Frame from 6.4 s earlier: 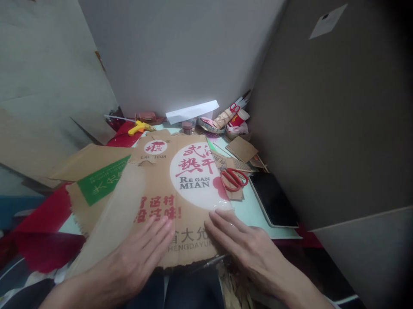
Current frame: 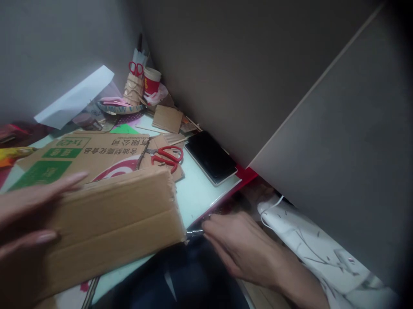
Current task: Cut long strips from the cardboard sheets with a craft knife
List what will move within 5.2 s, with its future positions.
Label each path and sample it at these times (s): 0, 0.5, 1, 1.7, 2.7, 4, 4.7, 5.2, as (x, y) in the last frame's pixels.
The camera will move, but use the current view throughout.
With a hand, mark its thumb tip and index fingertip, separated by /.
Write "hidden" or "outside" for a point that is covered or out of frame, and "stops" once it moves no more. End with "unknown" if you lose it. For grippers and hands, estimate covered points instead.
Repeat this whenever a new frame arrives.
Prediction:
brown cardboard sheet with red print and white circles: hidden (93, 242) (100, 246) (103, 244) (105, 239) (96, 250) (86, 247) (97, 229)
right hand: (210, 237)/(215, 247) (198, 233)/(205, 239) (203, 234)/(214, 243) (205, 238)/(217, 248) (207, 238)/(215, 252) (202, 246)/(204, 264) (202, 240)/(205, 257) (202, 232)/(207, 244)

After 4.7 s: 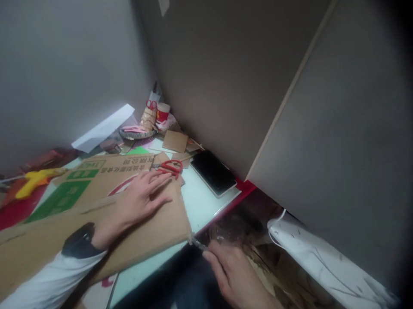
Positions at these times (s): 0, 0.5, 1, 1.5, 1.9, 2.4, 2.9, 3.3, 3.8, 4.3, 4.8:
brown cardboard sheet with red print and white circles: (110, 249) (117, 235) (132, 223) (135, 233) (134, 237) (136, 238) (137, 235) (134, 240) (132, 245) (131, 255) (140, 260)
metal craft knife: (200, 245) (201, 239) (209, 214) (208, 215) (208, 218) (207, 223) (205, 227) (200, 233) (196, 233) (201, 240) (206, 240)
left hand: (171, 196)/(172, 175) (171, 190)/(159, 179) (169, 173)/(160, 172) (181, 194)/(189, 187) (185, 192)/(191, 195) (185, 190)/(191, 195) (185, 190)/(190, 194) (186, 189)/(189, 194) (183, 190)/(191, 195) (196, 197)/(195, 201) (201, 196)/(200, 201)
right hand: (208, 248)/(212, 267) (208, 241)/(213, 254) (220, 217)/(223, 232) (216, 225)/(219, 236) (213, 226)/(215, 238) (214, 232)/(214, 244) (211, 235)/(212, 246) (206, 243)/(210, 256) (201, 242)/(203, 255) (208, 248)/(212, 263) (213, 248)/(216, 261)

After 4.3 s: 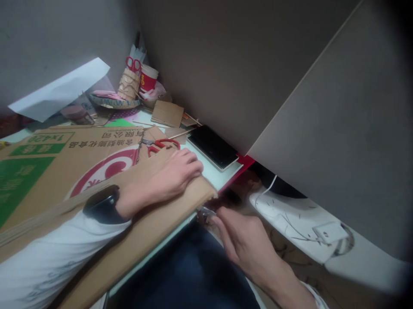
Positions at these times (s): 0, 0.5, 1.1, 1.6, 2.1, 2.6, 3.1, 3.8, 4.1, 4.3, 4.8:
brown cardboard sheet with red print and white circles: (132, 236) (141, 240) (142, 238) (140, 243) (141, 244) (140, 245) (138, 246) (136, 251) stops
metal craft knife: (208, 212) (211, 212) (210, 224) (209, 217) (204, 217) (202, 223) (199, 230) (198, 229) (199, 234) (197, 231) (195, 239)
right hand: (218, 218)/(221, 231) (220, 218)/(222, 229) (219, 229)/(223, 245) (217, 223)/(220, 236) (210, 225)/(214, 241) (207, 229)/(211, 247) (205, 235)/(210, 254) (203, 239)/(206, 259) (205, 241)/(209, 261) (204, 242)/(208, 264) (202, 248)/(208, 270)

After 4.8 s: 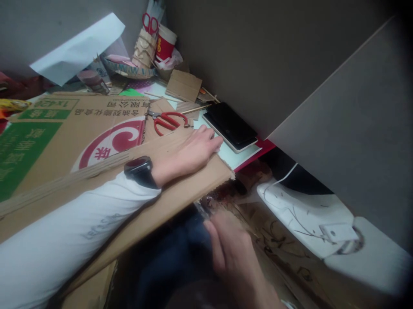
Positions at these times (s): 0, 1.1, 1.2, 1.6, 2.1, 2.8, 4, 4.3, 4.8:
brown cardboard sheet with red print and white circles: (145, 215) (144, 217) (144, 218) (146, 208) (152, 193) (147, 177) (158, 169) (158, 174) (155, 174)
metal craft knife: (203, 212) (188, 229) (176, 246) (229, 205) (222, 174) (228, 181) (229, 171) (233, 168) (240, 147)
left hand: (215, 148)/(213, 153) (214, 146)/(214, 152) (214, 146)/(214, 152) (212, 139)/(213, 143) (214, 146)/(211, 153) (212, 136)/(208, 142) (204, 139)/(208, 146) (210, 140)/(209, 148) (210, 138)/(212, 146)
right hand: (209, 221)/(213, 241) (194, 240)/(191, 255) (198, 246)/(194, 262) (232, 222)/(219, 218) (228, 182)/(215, 198) (236, 185)/(219, 198) (236, 180)/(228, 194) (239, 176)/(227, 187) (242, 157)/(229, 165)

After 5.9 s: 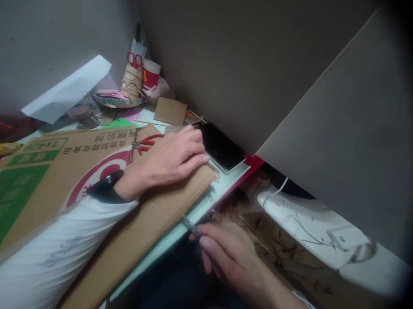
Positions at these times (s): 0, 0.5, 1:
brown cardboard sheet with red print and white circles: (132, 232) (137, 222) (156, 217)
metal craft knife: (192, 228) (194, 231) (225, 206)
left hand: (211, 158)/(197, 163) (205, 146)/(190, 162) (206, 146)/(202, 161)
right hand: (201, 234)/(207, 264) (204, 239)/(204, 265) (232, 221)/(220, 220)

